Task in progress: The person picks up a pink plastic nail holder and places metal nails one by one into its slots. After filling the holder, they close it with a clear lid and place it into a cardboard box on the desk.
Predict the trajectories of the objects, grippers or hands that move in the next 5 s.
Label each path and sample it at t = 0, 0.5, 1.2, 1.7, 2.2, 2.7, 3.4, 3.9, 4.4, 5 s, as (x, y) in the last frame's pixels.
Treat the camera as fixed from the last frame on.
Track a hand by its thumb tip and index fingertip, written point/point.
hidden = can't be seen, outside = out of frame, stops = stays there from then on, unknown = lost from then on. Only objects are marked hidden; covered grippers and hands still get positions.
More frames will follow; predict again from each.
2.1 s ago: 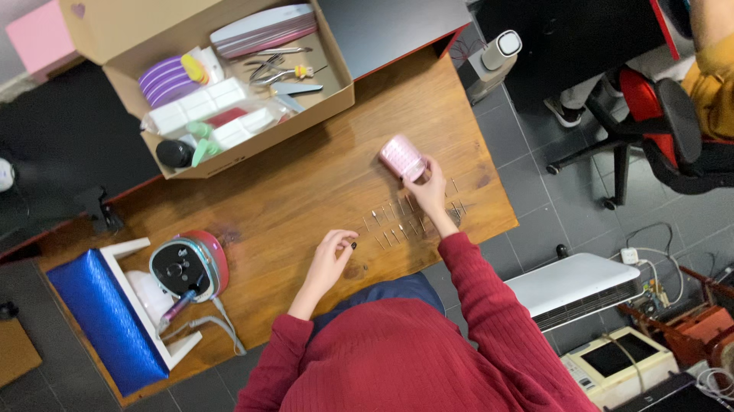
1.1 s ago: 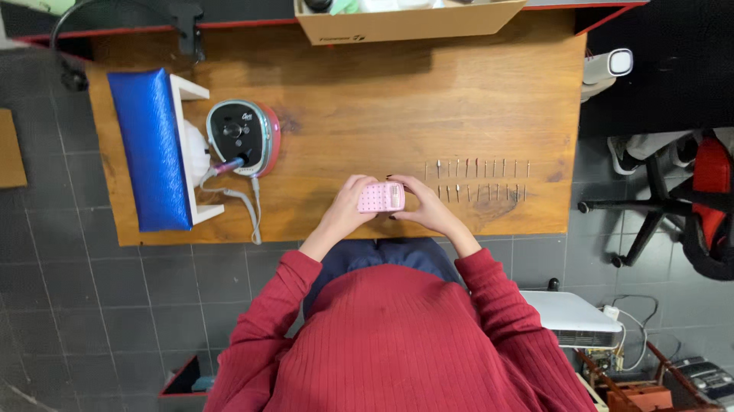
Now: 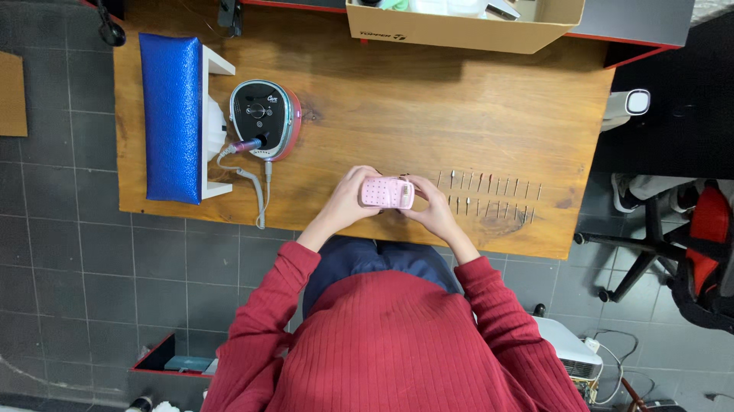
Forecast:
pink plastic bit holder: (388, 192) (408, 180) (401, 182) (403, 180) (402, 178) (415, 179) (412, 195) (403, 193) (411, 191) (425, 207)
clear plastic lid: (384, 191) (345, 179) (339, 179) stops
left hand: (376, 211)/(381, 179) (353, 198)/(333, 173) (347, 196)/(326, 174) (349, 192)/(323, 169) (373, 177)/(351, 150) (407, 176)/(394, 157) (406, 190)/(398, 172) (396, 188)/(388, 171) (406, 183)/(404, 174) (425, 200)/(422, 189)
right hand: (400, 212)/(404, 177) (408, 200)/(422, 178) (403, 203)/(419, 182) (402, 201)/(421, 181) (399, 200)/(420, 180) (408, 202)/(435, 184) (460, 179)/(470, 176) (463, 175)/(467, 176) (460, 184)/(465, 179) (461, 189)/(460, 183)

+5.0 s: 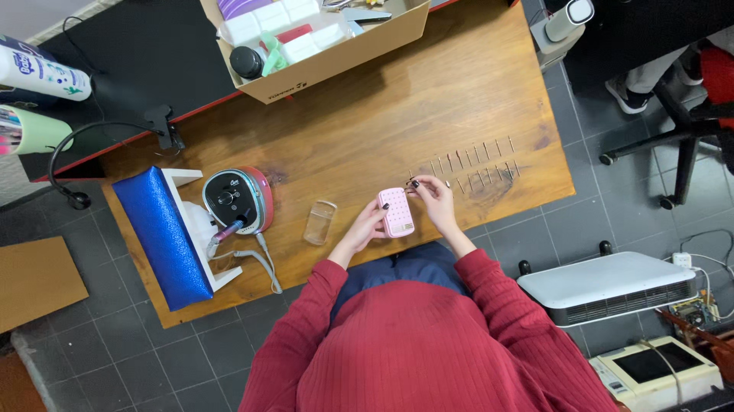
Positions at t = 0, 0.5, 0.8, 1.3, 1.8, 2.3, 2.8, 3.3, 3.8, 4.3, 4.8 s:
pink plastic bit holder: (396, 213) (399, 211) (398, 211) (401, 210) (398, 208) (398, 205) (408, 203) (414, 207) (413, 207) (412, 205) (414, 199)
pink-tipped metal drill bit: (450, 162) (450, 162) (450, 162) (450, 162) (446, 161) (445, 161) (431, 181) (424, 186) (425, 186) (424, 181) (426, 172)
left hand: (389, 208)/(387, 197) (394, 206)/(390, 196) (397, 205)/(389, 196) (401, 205)/(392, 195) (398, 203)/(387, 196) (396, 200)/(384, 193) (409, 197)/(398, 190) (417, 201)/(406, 193) (416, 201)/(405, 192) (415, 198)/(401, 188) (414, 193)/(403, 177)
right hand: (416, 183)/(413, 177) (418, 187)/(415, 181) (419, 189)/(415, 183) (432, 188)/(430, 180) (448, 159)/(454, 154) (448, 157)/(451, 156) (439, 175)/(439, 162) (436, 182)/(434, 177) (439, 184)/(435, 181) (436, 180)/(431, 178) (439, 171)/(436, 165)

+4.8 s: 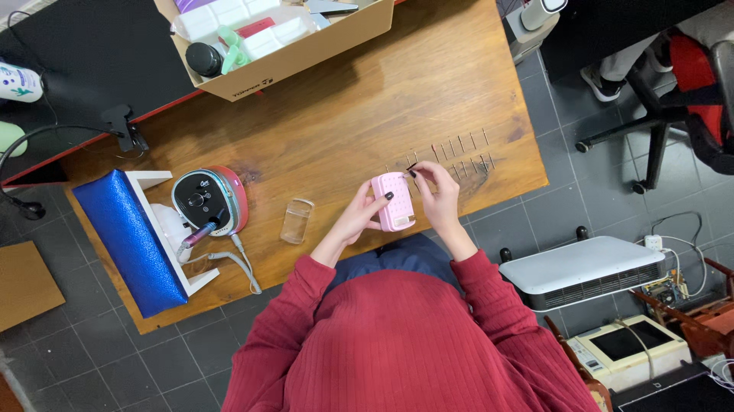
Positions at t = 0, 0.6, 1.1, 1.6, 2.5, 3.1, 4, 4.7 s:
pink plastic bit holder: (393, 201) (384, 199) (376, 205) (378, 200) (385, 212) (386, 216) (374, 230) (400, 209)
pink-tipped metal drill bit: (405, 173) (399, 172) (389, 177) (391, 172) hidden hidden (386, 199) (413, 178)
red-tipped metal drill bit: (435, 152) (435, 152) (434, 150) (436, 151) (395, 174) (394, 180) hidden hidden
left hand: (393, 196)/(382, 179) (381, 193)/(383, 184) (374, 197)/(378, 192) (377, 193)/(378, 188) (383, 202)/(384, 188) (384, 208)/(385, 193) (374, 217)/(380, 205) (397, 197)/(397, 190)
right hand: (416, 174)/(413, 168) (440, 157)/(434, 151) (432, 152)/(438, 144) (432, 148)/(435, 147) (405, 169)/(413, 161) (402, 177)/(409, 171) (455, 198)/(453, 198) (487, 163)/(494, 158)

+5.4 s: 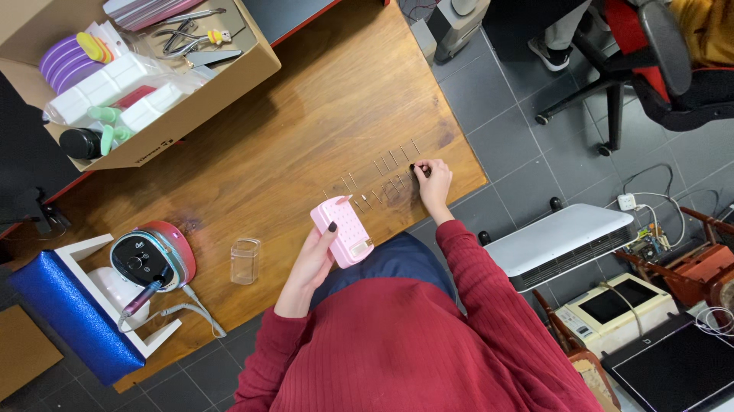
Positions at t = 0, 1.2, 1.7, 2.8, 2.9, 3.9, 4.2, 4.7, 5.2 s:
pink plastic bit holder: (343, 231) (353, 238) (342, 247) (348, 240) (348, 239) (348, 236) (350, 236) (350, 238) (350, 249)
pink-tipped metal drill bit: (345, 199) hidden hidden (352, 208) (354, 206) (354, 204) (354, 202) (356, 206) (357, 215)
metal drill bit: (416, 168) (357, 202) (339, 216) hidden hidden hidden hidden hidden hidden
metal drill bit: hidden hidden hidden (422, 173) (421, 172) (423, 169) (419, 167) (399, 173) (391, 200)
left hand: (336, 219)/(338, 207) (347, 228)/(352, 212) (337, 235)/(345, 217) (342, 233)/(345, 218) (343, 232)/(345, 216) (342, 228)/(345, 214) (344, 227)/(347, 213) (344, 230)/(349, 216) (343, 233)/(353, 213)
right hand: (414, 168)/(416, 167) (362, 202)/(371, 191) (342, 216)/(349, 211) (421, 174)/(426, 168) (418, 174)/(425, 167) (423, 166)/(426, 168) (421, 164)/(422, 161) (406, 173)/(403, 162) (402, 198)/(397, 185)

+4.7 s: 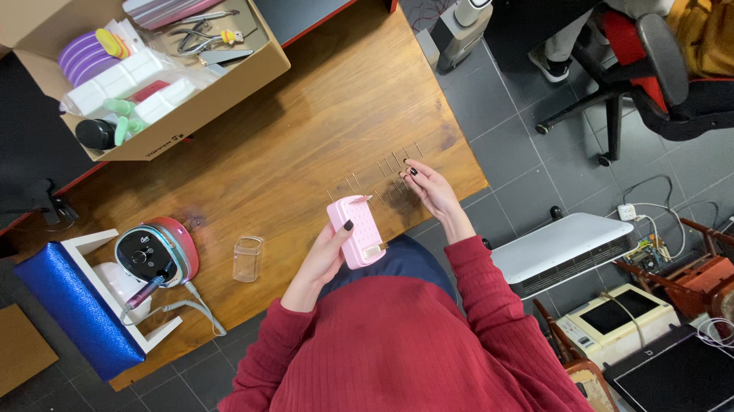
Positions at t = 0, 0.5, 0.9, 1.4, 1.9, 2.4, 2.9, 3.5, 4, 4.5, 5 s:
pink plastic bit holder: (357, 231) (358, 238) (355, 243) (357, 249) (360, 258) (359, 260) (354, 261) (344, 244) (351, 233) (356, 227) (361, 227)
pink-tipped metal drill bit: (364, 199) (366, 205) (363, 211) hidden hidden hidden (362, 227) (349, 210) (355, 200) (360, 195) (366, 195)
metal drill bit: (405, 171) (398, 192) (374, 210) (350, 223) (351, 227) (352, 233) hidden hidden hidden hidden hidden
left hand: (352, 222)/(355, 210) (352, 221)/(361, 205) (348, 232)/(356, 215) (354, 239)/(358, 217) (357, 244)/(363, 224) (356, 248)/(361, 227) (355, 250)/(360, 225) (345, 231)/(343, 212) (353, 220)/(347, 202) (358, 213)/(352, 196) (364, 212)/(359, 195)
right hand: (412, 171)/(409, 161) (409, 190)/(404, 177) (381, 207)/(385, 198) (355, 224)/(361, 216) (356, 225)/(363, 221) (360, 228)/(357, 229) (390, 201)/(388, 196) (420, 166)/(427, 161) (412, 153)/(419, 149) (416, 149)/(420, 150) (425, 149)/(427, 146)

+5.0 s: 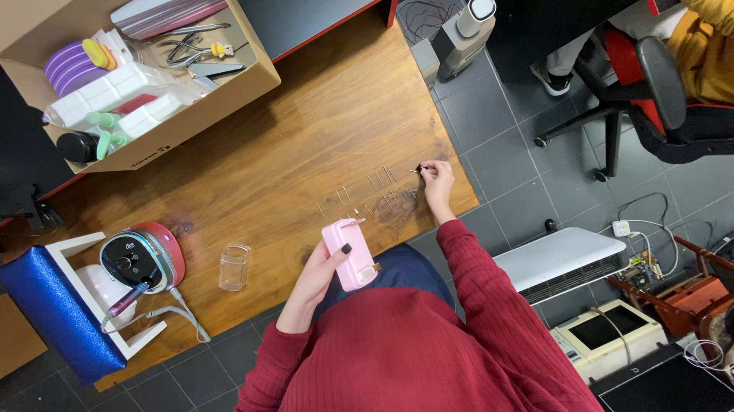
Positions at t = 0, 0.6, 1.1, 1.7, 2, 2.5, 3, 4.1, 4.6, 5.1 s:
pink plastic bit holder: (350, 254) (351, 256) (349, 257) (345, 261) (343, 250) (337, 250) (326, 273) (321, 303) (316, 295) (316, 289)
pink-tipped metal drill bit: (357, 222) (358, 224) (356, 225) (354, 229) (348, 219) (342, 219) (333, 240) (327, 265) (322, 257) (323, 251)
metal drill bit: (415, 169) (413, 177) (415, 175) (407, 184) (397, 193) (366, 223) (342, 251) (362, 274) (367, 263) (368, 251)
left hand: (353, 241)/(350, 221) (354, 243)/(351, 223) (352, 244)/(350, 225) (348, 249)/(346, 229) (343, 243)/(342, 228) (330, 243)/(339, 229) (316, 260)/(335, 243) (313, 302)/(335, 259) (304, 291)/(328, 254) (306, 284)/(328, 251)
right hand: (421, 168)/(423, 165) (413, 174)/(417, 174) (415, 179)/(424, 174) (414, 184)/(419, 185) (403, 188)/(404, 187) (375, 215)/(369, 224) (351, 253)/(355, 258) (372, 259)/(366, 275) (373, 257)/(365, 237) (383, 244)/(384, 219)

